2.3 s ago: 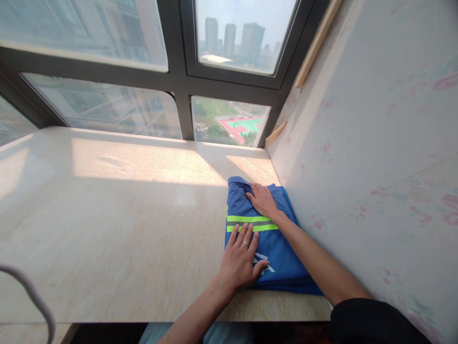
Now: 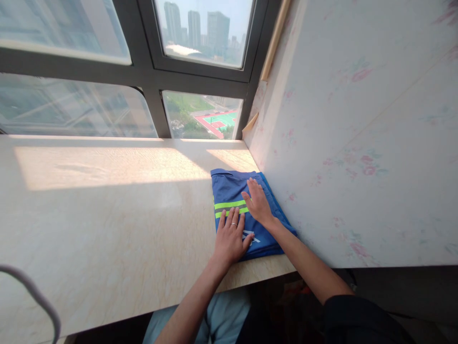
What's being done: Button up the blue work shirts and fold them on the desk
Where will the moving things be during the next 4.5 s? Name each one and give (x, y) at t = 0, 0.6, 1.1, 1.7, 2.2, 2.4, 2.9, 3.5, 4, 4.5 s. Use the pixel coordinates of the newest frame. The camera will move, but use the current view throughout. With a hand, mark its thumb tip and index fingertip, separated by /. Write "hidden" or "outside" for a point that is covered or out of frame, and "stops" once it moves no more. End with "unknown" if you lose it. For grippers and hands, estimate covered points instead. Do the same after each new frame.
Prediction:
left hand: (253, 234)/(245, 214) (251, 232)/(244, 214) (210, 238)/(212, 223) (155, 258)/(159, 261) (155, 251)/(162, 251) (155, 250)/(163, 249) (156, 250)/(162, 249) (158, 246)/(160, 242) (166, 244)/(164, 241) (166, 242)/(163, 242)
right hand: (243, 194)/(245, 180) (260, 223)/(261, 209) (258, 220)/(261, 209) (185, 238)/(195, 254) (180, 249)/(188, 267) stops

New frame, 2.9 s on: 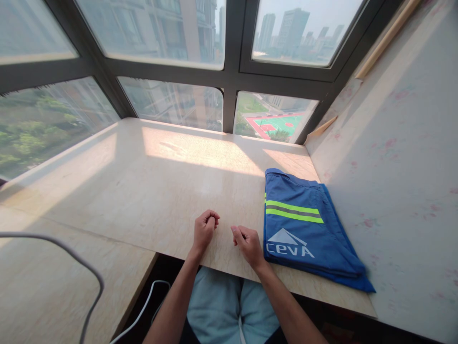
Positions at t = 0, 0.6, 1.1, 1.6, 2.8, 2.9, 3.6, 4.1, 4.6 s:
left hand: (213, 219)/(218, 220) (216, 217)/(218, 215) (222, 217)/(220, 215) (222, 216)/(219, 215) (222, 214)/(221, 216) (221, 214)/(221, 213) (224, 213)/(224, 212) (222, 211)/(221, 210) (226, 213)/(224, 213)
right hand: (233, 227)/(236, 244) (233, 226)/(236, 245) (233, 227)/(235, 244) (233, 227)/(235, 244) (234, 224)/(235, 241) (234, 224)/(235, 241) (236, 229)/(236, 249) (293, 267)/(285, 287) (320, 247)/(322, 234)

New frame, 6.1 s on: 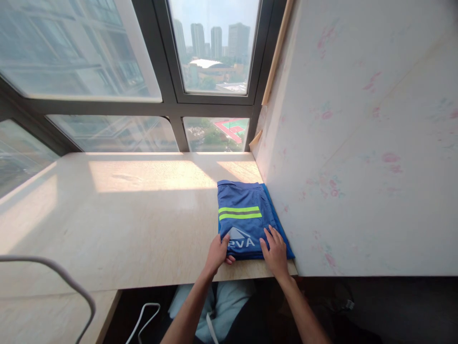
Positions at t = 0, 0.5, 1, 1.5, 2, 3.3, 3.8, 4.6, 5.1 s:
periwinkle-blue CEVA work shirt with reflective stripes: (245, 219) (240, 222) (245, 222) (244, 219) (209, 208) (178, 230) (173, 228) (181, 231) (171, 239)
left hand: (229, 234)/(229, 237) (219, 238)/(219, 239) (230, 238)/(229, 239) (238, 229)/(238, 227) (186, 220)/(193, 214) (142, 223)/(136, 219) (100, 241)/(115, 239) (174, 268)/(168, 250) (197, 253)/(185, 241)
right hand: (262, 239)/(263, 229) (260, 226)/(264, 216) (260, 224)/(263, 217) (261, 211)/(262, 212) (208, 201)/(211, 191) (196, 206)/(197, 206) (123, 274)/(120, 258) (203, 238)/(198, 229) (190, 234)/(192, 235)

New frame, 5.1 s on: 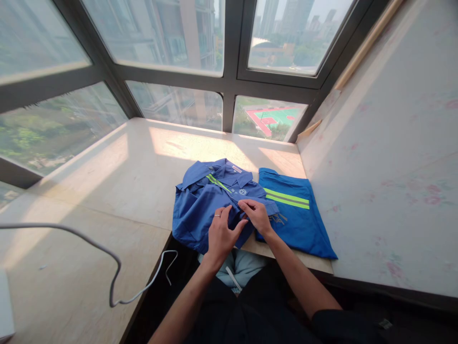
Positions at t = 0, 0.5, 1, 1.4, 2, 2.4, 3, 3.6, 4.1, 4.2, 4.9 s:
left hand: (243, 220)/(232, 207) (229, 214)/(232, 215) (233, 211)/(234, 212) (237, 210)/(240, 212) (233, 210)/(236, 211) (235, 208)/(238, 208) (234, 211)/(238, 211) (231, 216)/(237, 214) (224, 220)/(233, 218) (223, 221)/(231, 218) (225, 222)/(226, 219)
right hand: (239, 203)/(237, 205) (237, 208)/(234, 209) (245, 212)/(233, 204) (243, 210)/(237, 205) (241, 211)/(243, 219) (243, 208)/(250, 217) (241, 211)/(247, 221) (240, 213)/(244, 222) (235, 215)/(244, 221) (234, 215)/(241, 221) (229, 218)/(236, 223)

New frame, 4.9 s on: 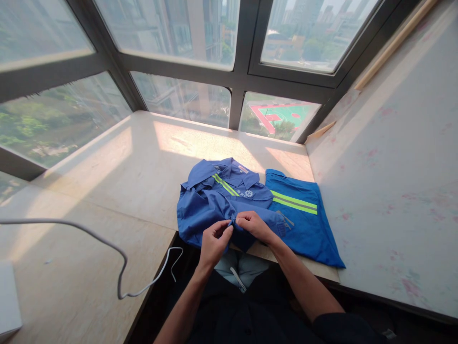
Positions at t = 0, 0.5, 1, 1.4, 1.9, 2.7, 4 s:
left hand: (233, 226)/(233, 222) (231, 225)/(233, 222) (207, 220)/(209, 218) (198, 228)/(198, 216) (223, 218)/(226, 217) (223, 226)/(224, 223) (226, 222)/(229, 220)
right hand: (237, 222)/(244, 228) (237, 222)/(244, 230) (248, 215)/(256, 223) (255, 218)/(264, 228) (240, 248)/(247, 256) (223, 227)/(225, 220) (232, 221)/(228, 214)

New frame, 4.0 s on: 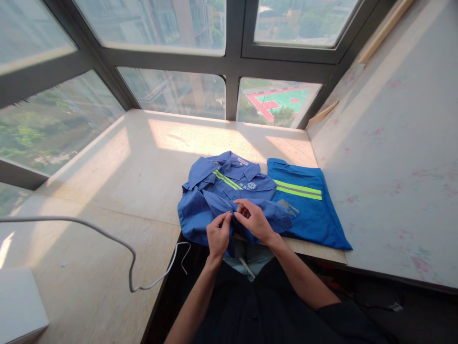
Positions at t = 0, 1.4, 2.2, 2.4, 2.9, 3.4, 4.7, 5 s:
left hand: (230, 215)/(233, 213) (229, 215)/(232, 214) (231, 215)/(234, 215) (231, 214)/(234, 215) (232, 215)/(235, 216) (198, 216)/(202, 218) (225, 211)/(229, 209) (228, 209)/(232, 209)
right hand: (236, 213)/(232, 207) (233, 216)/(227, 212) (235, 215)/(228, 213) (236, 214)/(228, 213) (238, 211)/(233, 212) (251, 204)/(247, 202) (232, 210)/(230, 208) (235, 210)/(230, 209)

